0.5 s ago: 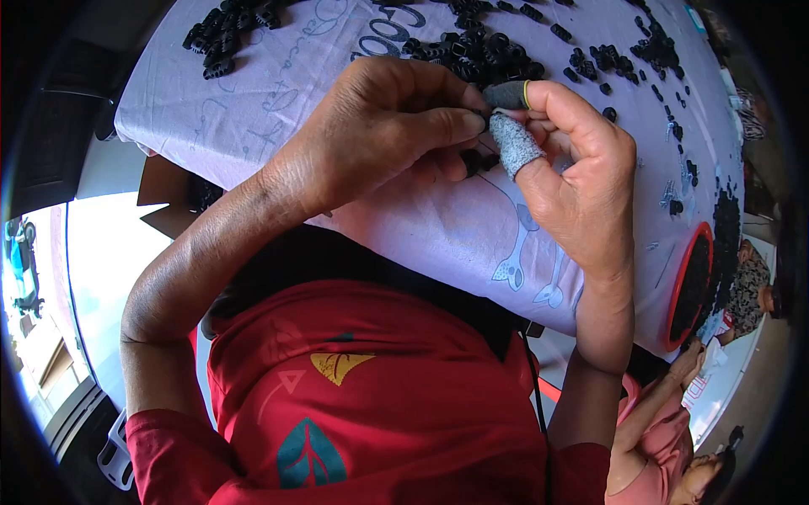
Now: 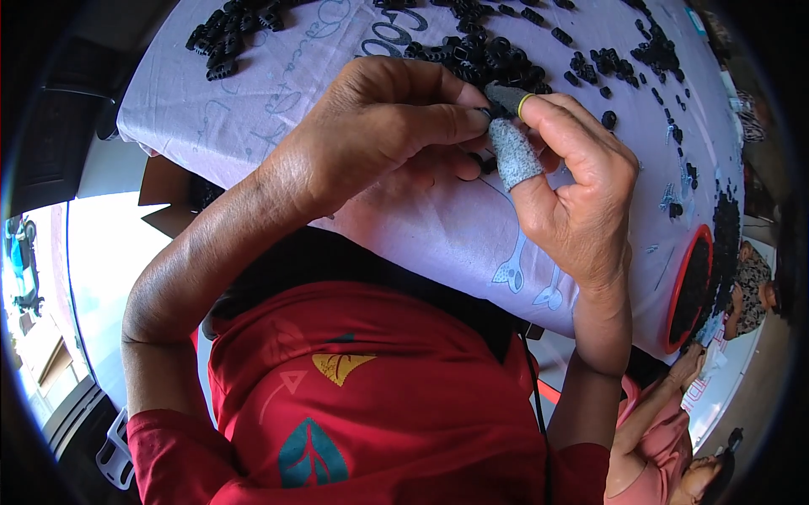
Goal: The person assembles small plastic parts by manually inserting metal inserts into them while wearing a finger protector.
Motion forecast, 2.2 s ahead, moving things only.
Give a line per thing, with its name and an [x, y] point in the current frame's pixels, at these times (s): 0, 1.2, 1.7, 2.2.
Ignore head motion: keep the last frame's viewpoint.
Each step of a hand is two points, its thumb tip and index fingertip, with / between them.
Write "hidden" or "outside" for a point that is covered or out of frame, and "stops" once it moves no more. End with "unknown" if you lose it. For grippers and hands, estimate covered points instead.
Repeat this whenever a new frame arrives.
right hand: [514, 139]/[516, 102] [505, 150]/[514, 100] [498, 146]/[510, 93] [498, 148]/[511, 95]

